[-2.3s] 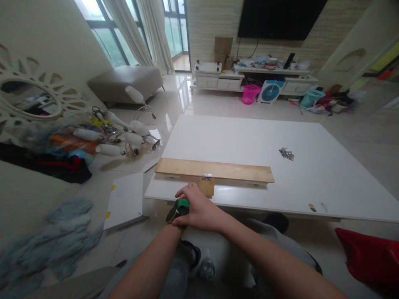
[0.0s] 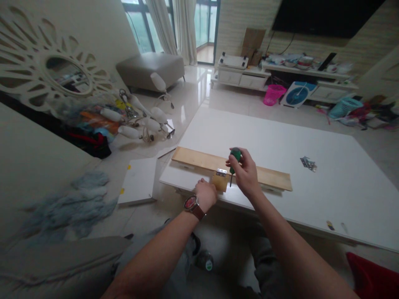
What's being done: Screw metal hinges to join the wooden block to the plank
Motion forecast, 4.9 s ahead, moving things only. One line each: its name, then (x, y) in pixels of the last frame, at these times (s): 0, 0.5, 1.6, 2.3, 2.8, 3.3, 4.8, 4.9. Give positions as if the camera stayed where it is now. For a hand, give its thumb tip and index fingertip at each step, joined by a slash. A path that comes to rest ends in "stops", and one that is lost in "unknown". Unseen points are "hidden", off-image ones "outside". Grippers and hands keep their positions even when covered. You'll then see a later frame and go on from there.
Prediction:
left hand: (213, 191)/(208, 190) (213, 191)/(208, 190) (214, 191)/(209, 190) (213, 182)/(208, 183) (211, 178)/(216, 170) (215, 175)/(219, 167) (233, 163)/(235, 155) (233, 163)/(234, 156)
right hand: (229, 156)/(230, 152) (235, 153)/(237, 147) (233, 154)/(235, 147) (230, 156)/(242, 154) (230, 155)/(242, 154) (235, 155)/(239, 145) (236, 158)/(243, 147) (236, 158)/(242, 148)

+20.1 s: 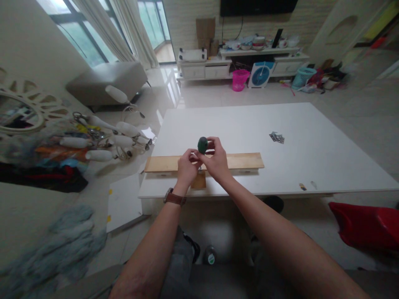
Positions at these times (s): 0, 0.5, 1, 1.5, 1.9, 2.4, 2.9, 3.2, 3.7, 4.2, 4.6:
green-handled screwdriver: (202, 149) (203, 148) (211, 144) (227, 143) (245, 144) (257, 144) (242, 143) (238, 144) (241, 142) stops
small metal screw: hidden hidden hidden hidden hidden hidden hidden (202, 167) (219, 181) hidden hidden
left hand: (203, 160)/(200, 154) (203, 160)/(200, 154) (200, 169)/(203, 168) (202, 166)/(199, 170) (199, 168)/(200, 171) (201, 168)/(198, 170) (200, 168)/(197, 171) (202, 163)/(199, 166) (218, 182)/(218, 181) (215, 178)/(215, 182) (214, 177)/(215, 180)
right hand: (195, 151)/(204, 141) (197, 151)/(204, 142) (205, 145)/(211, 138) (222, 146)/(228, 138) (239, 148)/(245, 140) (251, 148)/(258, 140) (235, 145)/(242, 138) (232, 146)/(238, 139) (235, 143)/(243, 138) stops

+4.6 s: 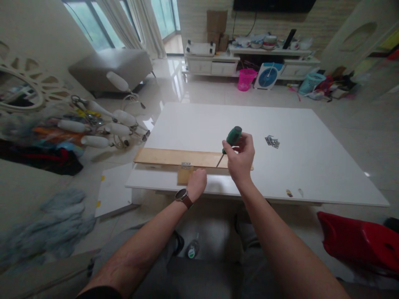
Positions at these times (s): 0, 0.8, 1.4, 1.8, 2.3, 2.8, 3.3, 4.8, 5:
green-handled screwdriver: (231, 140) (227, 140) (196, 138) (180, 141) (180, 143) (178, 144) (178, 145) (183, 147) (183, 146)
left hand: (203, 175)/(204, 178) (184, 161)/(181, 160) (180, 166)/(185, 169) stops
right hand: (224, 141)/(233, 137) (221, 139)/(230, 134) (191, 141)/(199, 132) (178, 145)/(182, 134) (179, 147)/(182, 136) (177, 149)/(179, 137) (177, 151)/(177, 140) (178, 150)/(184, 141) (179, 151)/(183, 141)

